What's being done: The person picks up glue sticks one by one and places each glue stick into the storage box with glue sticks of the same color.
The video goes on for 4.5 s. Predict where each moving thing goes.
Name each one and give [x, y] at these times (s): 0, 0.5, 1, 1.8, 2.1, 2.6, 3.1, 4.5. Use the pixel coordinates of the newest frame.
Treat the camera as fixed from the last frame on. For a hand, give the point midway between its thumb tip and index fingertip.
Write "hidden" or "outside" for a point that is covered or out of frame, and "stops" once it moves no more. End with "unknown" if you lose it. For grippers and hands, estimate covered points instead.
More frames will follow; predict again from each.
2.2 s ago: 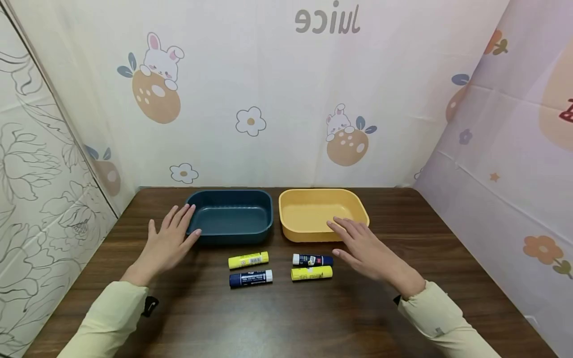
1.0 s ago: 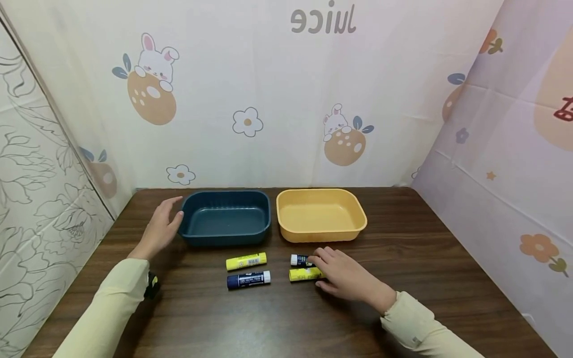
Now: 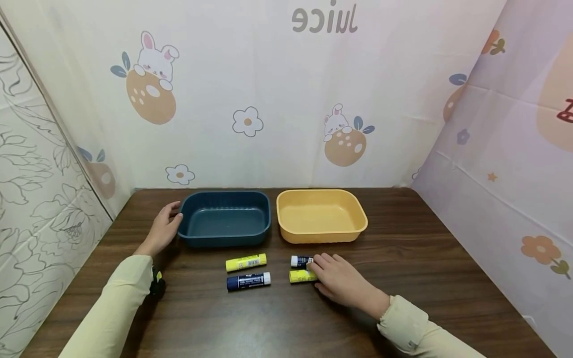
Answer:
yellow glue stick: [309, 275] [308, 277] [308, 278] [308, 272] [309, 270] [311, 262] [321, 236] [323, 195]
right hand: [321, 279] [322, 275] [322, 276] [323, 272] [324, 269] [327, 259] [335, 235] [336, 196]

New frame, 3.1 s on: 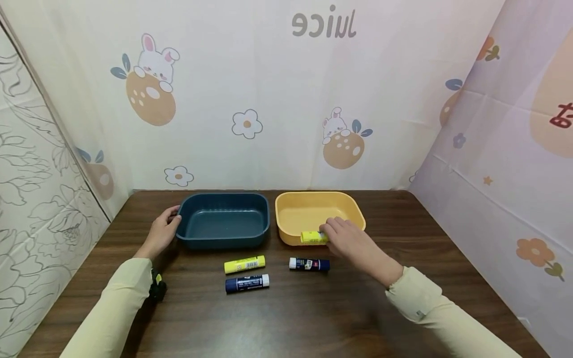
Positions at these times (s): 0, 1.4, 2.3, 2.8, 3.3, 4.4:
yellow glue stick: [320, 238] [322, 197] [321, 207] [322, 212] [323, 215] [322, 209]
right hand: [333, 237] [334, 198] [334, 207] [335, 210] [335, 215] [327, 214]

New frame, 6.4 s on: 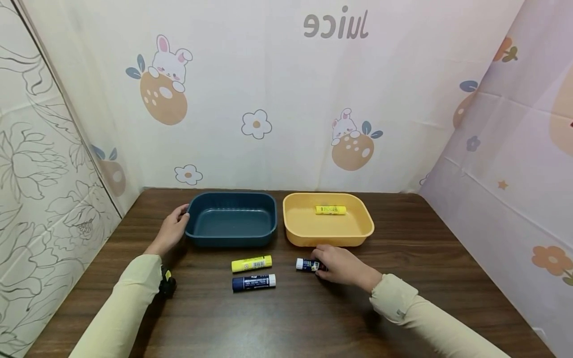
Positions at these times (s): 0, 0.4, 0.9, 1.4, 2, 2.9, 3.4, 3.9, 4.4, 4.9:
navy glue stick with white end: [315, 266] [315, 264] [313, 256] [305, 247] [290, 234] [268, 215] [261, 213] [249, 217] [249, 221] [251, 221]
right hand: [323, 268] [324, 268] [321, 259] [313, 250] [296, 236] [276, 218] [268, 215] [257, 219] stops

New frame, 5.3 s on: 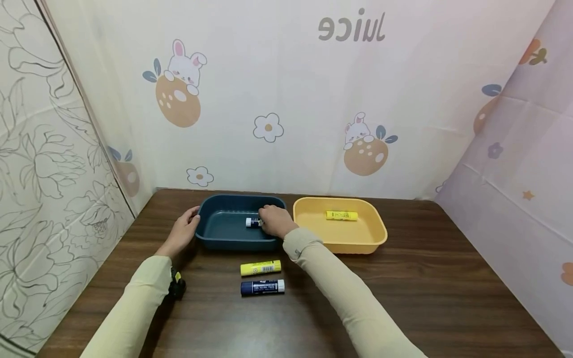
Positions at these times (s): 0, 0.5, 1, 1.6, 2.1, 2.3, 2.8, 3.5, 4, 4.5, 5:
navy glue stick with white end: [262, 287] [262, 287] [262, 287] [262, 287] [262, 287] [262, 287] [263, 288] [263, 288] [266, 287] [265, 274] [264, 258]
right hand: [270, 221] [274, 210] [283, 225] [281, 253] [276, 280] [275, 286] [274, 290] [275, 291] [276, 288] [276, 276] [274, 261]

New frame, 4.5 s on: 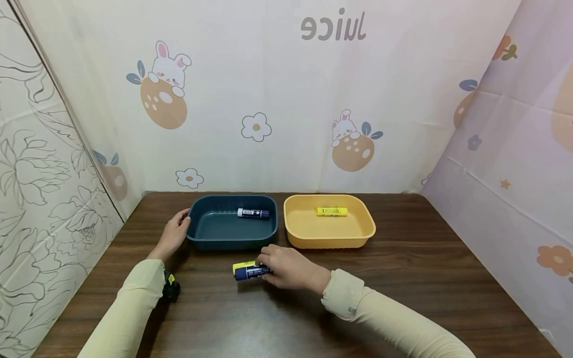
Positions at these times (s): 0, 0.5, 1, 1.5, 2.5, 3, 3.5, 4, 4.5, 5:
navy glue stick with white end: [257, 271] [255, 256] [252, 244] [246, 225] [246, 217] [248, 220] [248, 223] [249, 223] stops
right hand: [267, 273] [266, 259] [263, 246] [256, 228] [257, 219] [259, 221] [259, 223] [259, 224] [261, 218] [264, 227]

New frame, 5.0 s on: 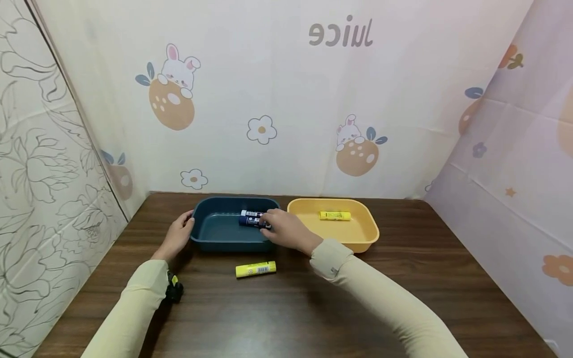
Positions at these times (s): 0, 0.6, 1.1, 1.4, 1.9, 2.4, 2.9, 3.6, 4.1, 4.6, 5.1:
yellow glue stick: [255, 270] [255, 270] [256, 269] [256, 269] [256, 268] [258, 263] [268, 248] [288, 227] [309, 214] [313, 216] [312, 220]
right hand: [268, 230] [270, 257] [268, 271] [267, 271] [267, 271] [269, 266] [279, 251] [300, 230] [320, 219] [323, 219] [323, 223]

